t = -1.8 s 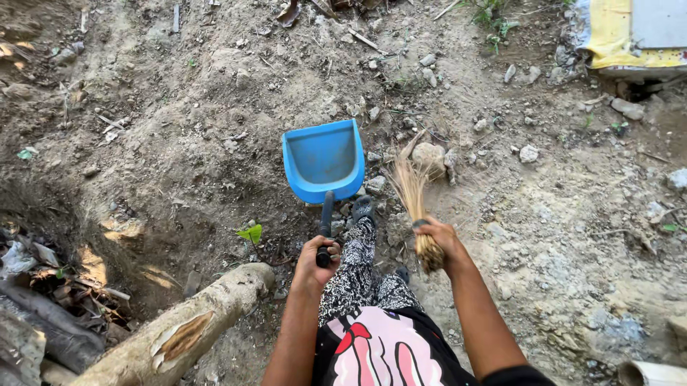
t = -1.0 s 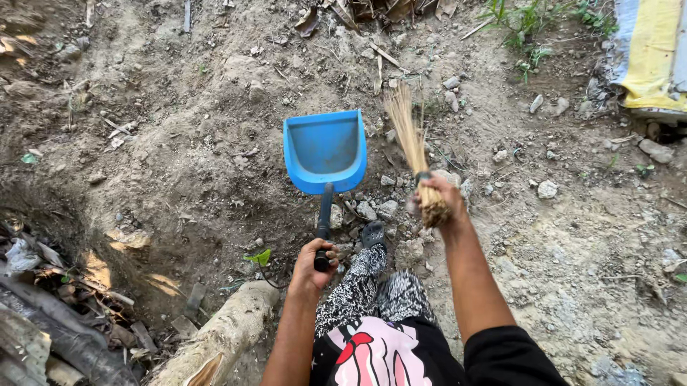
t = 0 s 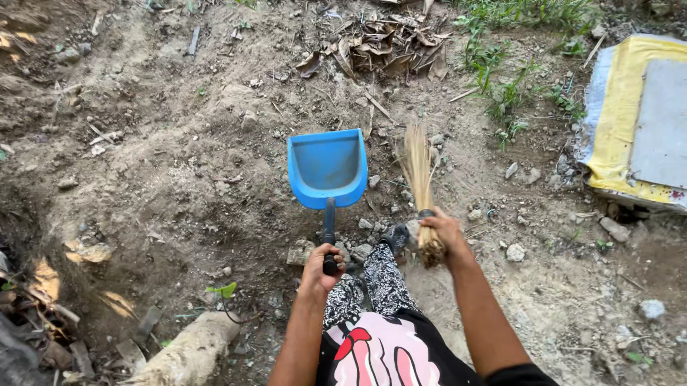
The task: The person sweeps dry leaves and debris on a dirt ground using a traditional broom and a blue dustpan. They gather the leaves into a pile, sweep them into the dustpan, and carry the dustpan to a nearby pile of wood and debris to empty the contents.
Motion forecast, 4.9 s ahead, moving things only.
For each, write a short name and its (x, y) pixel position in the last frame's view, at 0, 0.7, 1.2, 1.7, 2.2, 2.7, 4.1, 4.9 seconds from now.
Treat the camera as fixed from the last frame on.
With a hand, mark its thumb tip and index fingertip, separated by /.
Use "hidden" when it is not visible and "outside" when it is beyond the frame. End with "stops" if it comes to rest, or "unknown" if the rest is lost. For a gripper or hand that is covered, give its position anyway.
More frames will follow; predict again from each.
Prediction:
blue dustpan: (327, 174) (336, 146) (329, 125) (315, 77) (296, 53) (315, 41) (340, 6) (295, 32)
straw hand broom: (423, 195) (440, 149) (418, 136) (400, 71) outside (391, 15) outside outside
pile of dry leaves: (381, 45) (381, 45) (381, 45) (381, 45) (381, 45) (381, 45) outside outside
left hand: (332, 246)/(333, 251) (346, 222)/(348, 225) (339, 192)/(340, 194) (328, 141)/(327, 143) (315, 115)/(315, 118) (325, 94)/(326, 99) (356, 68)/(355, 73) (337, 81)/(335, 85)
right hand: (424, 218)/(424, 208) (445, 175)/(441, 167) (411, 152)/(411, 149) (390, 92)/(395, 88) (379, 23)/(377, 22) (397, 29)/(395, 32) outside outside

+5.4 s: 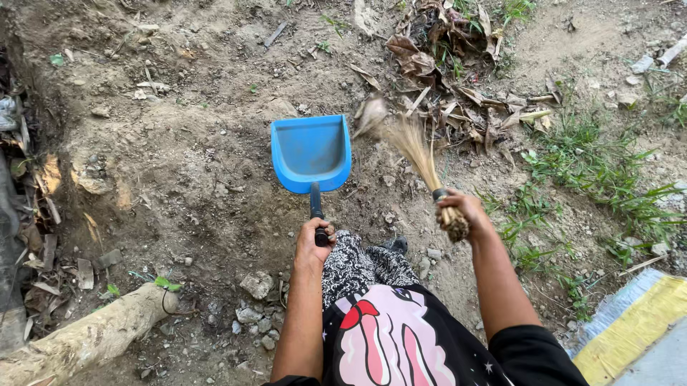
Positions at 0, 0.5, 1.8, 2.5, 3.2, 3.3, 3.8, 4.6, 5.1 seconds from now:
blue dustpan: (311, 159) (321, 146) (338, 62) (338, 34) (339, 16) (343, 9) outside outside outside
straw hand broom: (429, 177) (407, 160) (423, 53) (438, 38) (434, 15) (436, 7) outside (478, 6) outside
pile of dry leaves: (462, 96) (461, 81) outside outside outside outside outside outside outside
left hand: (326, 222)/(327, 222) (328, 213)/(327, 213) (323, 137)/(322, 139) (320, 111)/(319, 113) (325, 84)/(323, 88) (327, 77)/(325, 81) (339, 50)/(338, 53) (349, 15)/(348, 20) outside
right hand: (441, 204)/(441, 188) (427, 192)/(427, 177) (419, 87)/(427, 81) (428, 65)/(434, 65) (438, 36)/(434, 38) (438, 28)/(435, 31) outside (483, 24)/(477, 25) (456, 8)/(450, 10)

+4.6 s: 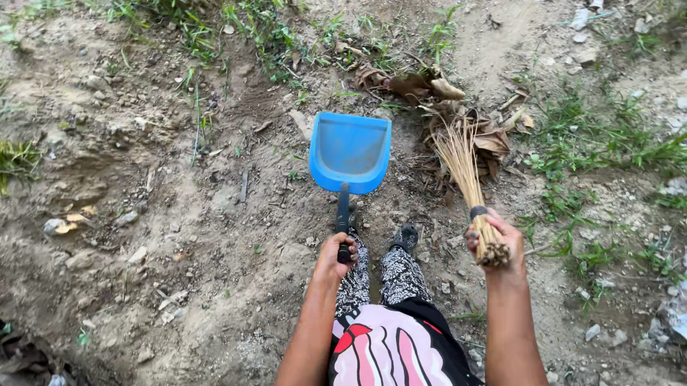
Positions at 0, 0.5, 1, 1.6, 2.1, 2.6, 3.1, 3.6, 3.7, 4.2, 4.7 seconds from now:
blue dustpan: (349, 158) (336, 151) (334, 128) (314, 110) (326, 80) (344, 33) (307, 13) outside outside outside outside
straw hand broom: (471, 193) (430, 164) (438, 172) (326, 78) (424, 103) (412, 68) (424, 95) (400, 63) (410, 67) (335, 30) (332, 3)
pile of dry leaves: (462, 123) (460, 120) (465, 114) (459, 93) (476, 75) (483, 49) (479, 33) (469, 35) (468, 31) (457, 20) outside
left hand: (348, 237)/(349, 241) (322, 224)/(320, 224) (314, 195)/(314, 197) (299, 175)/(300, 178) (304, 138)/(305, 142) (311, 100)/(310, 102) (287, 73)/(285, 75) (272, 32)/(271, 35) (269, 28)/(268, 30) (256, 8)/(256, 12) outside
right hand: (492, 217)/(481, 209) (442, 186)/(435, 184) (446, 201)/(436, 195) (338, 100)/(340, 96) (430, 129)/(425, 125) (416, 102)/(415, 95) (415, 115)/(415, 113) (393, 85)/(397, 86) (396, 83)/(403, 85) (335, 47)/(342, 52) (304, 23)/(329, 34)

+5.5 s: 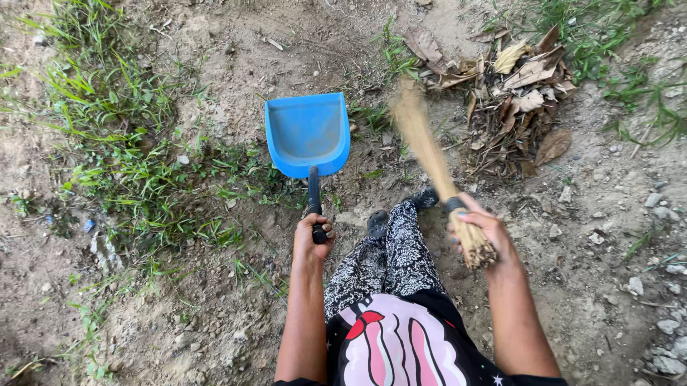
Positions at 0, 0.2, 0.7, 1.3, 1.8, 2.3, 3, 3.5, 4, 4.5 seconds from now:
blue dustpan: (308, 139) (307, 133) (336, 102) (357, 72) (356, 33) (339, 4) (382, 28) (445, 53) (474, 63) (471, 62)
straw hand broom: (438, 172) (394, 184) (477, 155) (520, 115) (459, 125) (426, 84) (503, 122) (594, 147) (534, 131) (602, 136)
pile of dry leaves: (517, 96) (525, 99) (550, 72) (567, 55) (542, 52) (522, 26) (548, 28) (560, 29) (575, 27) outside
left hand: (319, 217)/(320, 219) (325, 213)/(324, 215) (346, 178)/(345, 180) (370, 154)/(367, 155) (356, 107)/(355, 110) (337, 77)/(333, 78) (362, 88)/(360, 89) (417, 92)/(415, 92) (449, 100)/(445, 99) (447, 84)/(444, 84)
right hand: (461, 217)/(455, 195) (420, 206)/(415, 197) (504, 193)/(495, 177) (536, 150)/(535, 138) (483, 152)/(475, 143) (441, 113)/(440, 103) (509, 182)/(517, 168) (567, 172)/(594, 176) (512, 170)/(525, 156) (592, 196)/(605, 176)

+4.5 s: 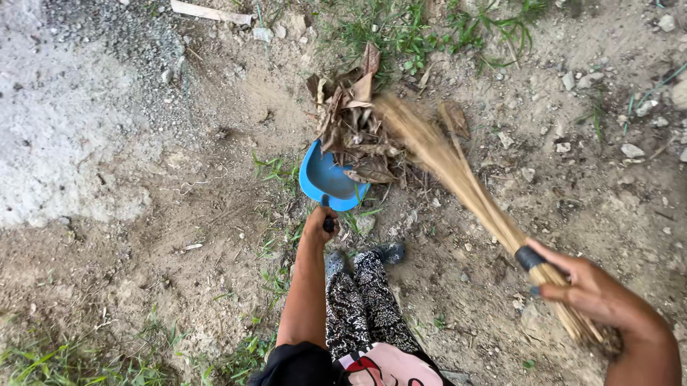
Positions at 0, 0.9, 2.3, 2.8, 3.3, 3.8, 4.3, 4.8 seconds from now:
blue dustpan: (334, 179) (313, 190) (299, 191) (284, 190) (273, 190) (267, 191) (267, 188) (270, 186)
straw hand broom: (483, 209) (401, 257) (423, 210) (372, 243) (283, 124) (325, 179) (391, 186) (321, 223)
pile of dry leaves: (356, 123) (328, 136) (320, 149) (278, 142) (255, 144) (273, 146) stops
left hand: (333, 211)/(331, 212) (312, 213)/(309, 212) (299, 220)/(296, 220) (289, 218)/(286, 218) (284, 225)/(282, 225) (279, 217)/(280, 220) (276, 215)/(273, 216) (281, 213)/(279, 215)
right hand: (528, 287)/(520, 243) (424, 333)/(421, 284) (406, 253)/(425, 229) (385, 316)/(392, 275) (310, 175)/(309, 143) (353, 226)/(357, 208) (401, 244)/(413, 207) (333, 278)/(337, 241)

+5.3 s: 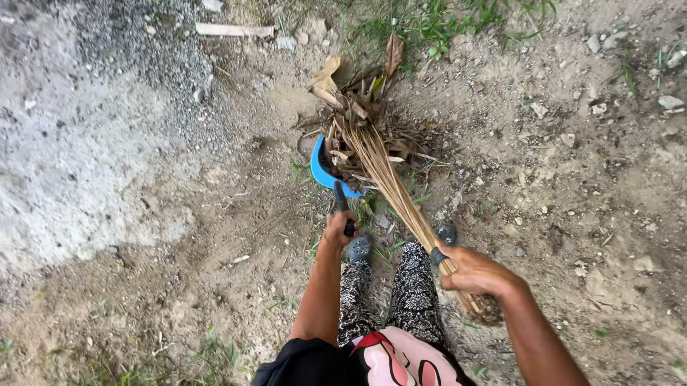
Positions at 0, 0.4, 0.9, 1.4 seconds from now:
blue dustpan: (340, 172) (355, 147) (402, 115) (465, 101)
straw hand broom: (412, 214) (448, 212) (509, 198) (611, 173)
pile of dry leaves: (365, 123) (385, 116) (457, 90) (543, 75)
left hand: (354, 216)/(353, 217) (359, 209)/(357, 208) (394, 182)/(391, 181) (442, 163)/(438, 163)
right hand: (448, 286)/(439, 241) (468, 296)/(478, 241) (523, 290)/(537, 231) (616, 261)/(630, 208)

